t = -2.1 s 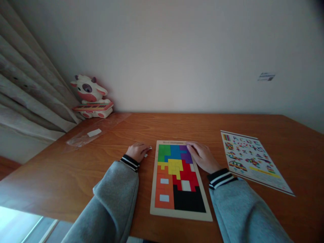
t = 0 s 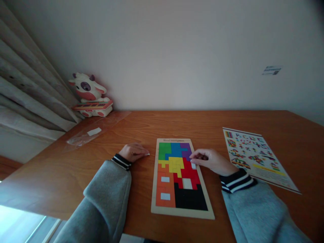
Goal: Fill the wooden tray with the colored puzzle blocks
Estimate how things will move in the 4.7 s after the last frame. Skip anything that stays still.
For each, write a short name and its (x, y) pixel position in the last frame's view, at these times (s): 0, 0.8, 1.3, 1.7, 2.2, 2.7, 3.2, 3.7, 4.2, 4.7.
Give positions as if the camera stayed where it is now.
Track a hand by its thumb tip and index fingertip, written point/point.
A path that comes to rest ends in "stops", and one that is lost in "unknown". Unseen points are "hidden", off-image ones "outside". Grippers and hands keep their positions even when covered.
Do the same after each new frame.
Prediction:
small white block: (147, 154) (165, 155) (182, 157) (192, 144) (180, 162) hidden hidden hidden hidden hidden
left hand: (146, 155)/(150, 154) (164, 157)/(166, 154) (174, 161)/(174, 158) (170, 155)/(169, 156) (170, 146)/(170, 147) (176, 157)/(175, 154) (177, 163)/(177, 158) (172, 159)/(176, 155) (170, 155)/(174, 152) (155, 145)/(159, 142)
right hand: (191, 160)/(191, 161) (192, 150)/(189, 150) (180, 159)/(184, 161) (193, 145)/(194, 142) (180, 164)/(180, 163) (179, 163)/(179, 157) (182, 159)/(179, 159) (183, 162)/(179, 162) (182, 164)/(180, 158) (193, 152)/(190, 147)

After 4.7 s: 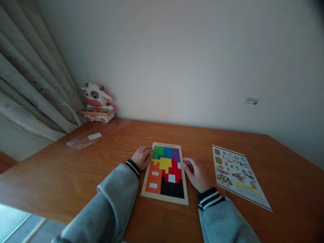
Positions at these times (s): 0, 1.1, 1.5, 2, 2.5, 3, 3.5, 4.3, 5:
wooden puzzle tray: (166, 171) (166, 171) (166, 171) (166, 171) (175, 160) (180, 156) (193, 163) (162, 167) (165, 167)
bunch of colored puzzle blocks: (166, 167) (166, 167) (166, 167) (166, 167) (173, 157) (178, 153) (189, 159) (167, 164) (144, 169)
left hand: (151, 155)/(155, 152) (140, 211)/(142, 195) (140, 213)/(142, 195) (144, 217)/(144, 190) unknown
right hand: (184, 165)/(182, 160) (181, 237)/(189, 214) (184, 236)/(195, 221) (196, 215)/(194, 198) (189, 160)/(184, 162) (198, 157)/(187, 155) (192, 160)/(184, 153) (145, 167)/(153, 158) (153, 172)/(156, 174)

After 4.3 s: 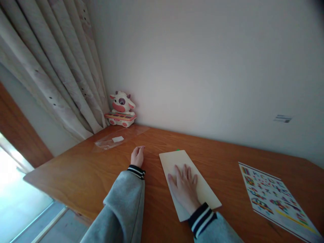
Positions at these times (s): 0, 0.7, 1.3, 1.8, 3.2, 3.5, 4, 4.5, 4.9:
wooden puzzle tray: (186, 181) (193, 180) (256, 183) (212, 184) (213, 181) (218, 183) (211, 190) (212, 188) (212, 188)
bunch of colored puzzle blocks: (195, 177) (172, 179) (172, 179) (177, 179) (170, 171) (172, 170) (169, 168) stops
left hand: (142, 148)/(144, 149) (157, 155)/(158, 157) (159, 157)/(159, 159) (171, 198)/(174, 168) (164, 201)/(170, 183) (166, 168)/(167, 159) (166, 177)/(167, 167) (162, 173)/(163, 168) (163, 169)/(163, 167)
right hand: (170, 178)/(176, 169) (183, 184)/(185, 187) (267, 166)/(257, 164) (229, 186)/(226, 184) (232, 176)/(226, 168) (235, 176)/(229, 171) (228, 188)/(225, 184) (189, 196)/(187, 189) (182, 210)/(178, 203)

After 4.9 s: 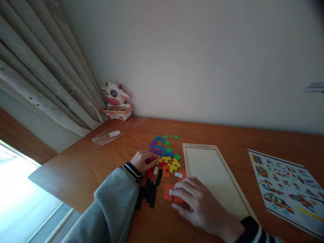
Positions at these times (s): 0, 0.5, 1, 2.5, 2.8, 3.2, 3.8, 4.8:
black bar block: (152, 196) (155, 198) hidden (193, 159) stops
black bar block: (148, 192) (148, 192) (148, 192) (151, 194) (174, 176) (212, 162) stops
black bar block: hidden (145, 188) (145, 188) (145, 188) (145, 188) (145, 188) (145, 188) (149, 203)
right hand: (174, 205)/(170, 197) (150, 211)/(152, 198) (172, 186)/(171, 186) (146, 206)/(148, 187) (175, 187)/(173, 167) (214, 167)/(210, 158) (154, 204)/(147, 188) (156, 208)/(145, 201)

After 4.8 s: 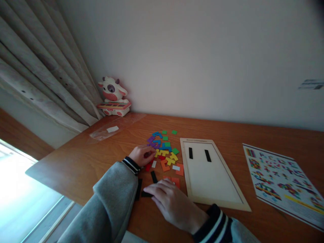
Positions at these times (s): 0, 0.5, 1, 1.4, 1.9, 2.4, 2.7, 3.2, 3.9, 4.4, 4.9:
black bar block: (147, 194) (182, 162) (192, 164) (192, 168) stops
black bar block: (154, 178) (154, 178) (154, 178) (147, 187) (140, 189) (177, 169) (208, 169) (216, 177) stops
orange U-shaped block: (176, 183) (176, 183) (176, 183) (176, 183) (176, 183) (176, 183) (176, 183) (176, 183) (176, 183) (177, 188) (184, 176)
left hand: (155, 154)/(156, 153) (155, 154)/(156, 153) (155, 155)/(156, 154) (155, 154)/(156, 153) (155, 154)/(156, 153) (154, 154)/(156, 152) (154, 154)/(155, 153) (143, 185)/(145, 169) (162, 197)/(162, 176) (164, 191)/(169, 179) (169, 196)/(174, 181)
right hand: (155, 198)/(144, 192) (185, 168)/(179, 159) (192, 165)/(192, 162) (153, 189)/(146, 177) (154, 190)/(143, 183) (188, 175)/(183, 166) (214, 171)/(216, 162) (216, 174)/(214, 167) (187, 202)/(180, 189) (177, 198)/(172, 182) (181, 180)/(178, 174)

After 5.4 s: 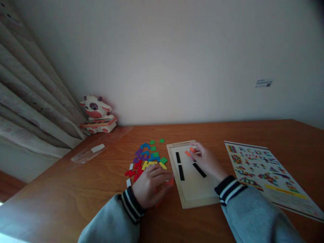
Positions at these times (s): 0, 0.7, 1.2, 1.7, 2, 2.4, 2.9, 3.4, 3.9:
black bar block: (181, 173) (179, 186) (182, 195) (183, 193) stops
orange U-shaped block: (190, 153) (190, 163) (186, 159) stops
left hand: (169, 187)/(175, 179) (179, 195)/(185, 184) (183, 203)/(188, 195) (183, 190)/(187, 180) (180, 186)/(183, 174) (176, 180)/(178, 170) (161, 203)/(162, 174) (155, 179)/(161, 172) (168, 171)/(175, 169)
right hand: (191, 151)/(190, 146) (192, 165)/(188, 161) (189, 161)/(185, 158) (195, 165)/(192, 159) (197, 182)/(192, 170) (200, 189)/(192, 168) (200, 190)/(192, 166) (202, 181)/(196, 162) (199, 173)/(194, 163)

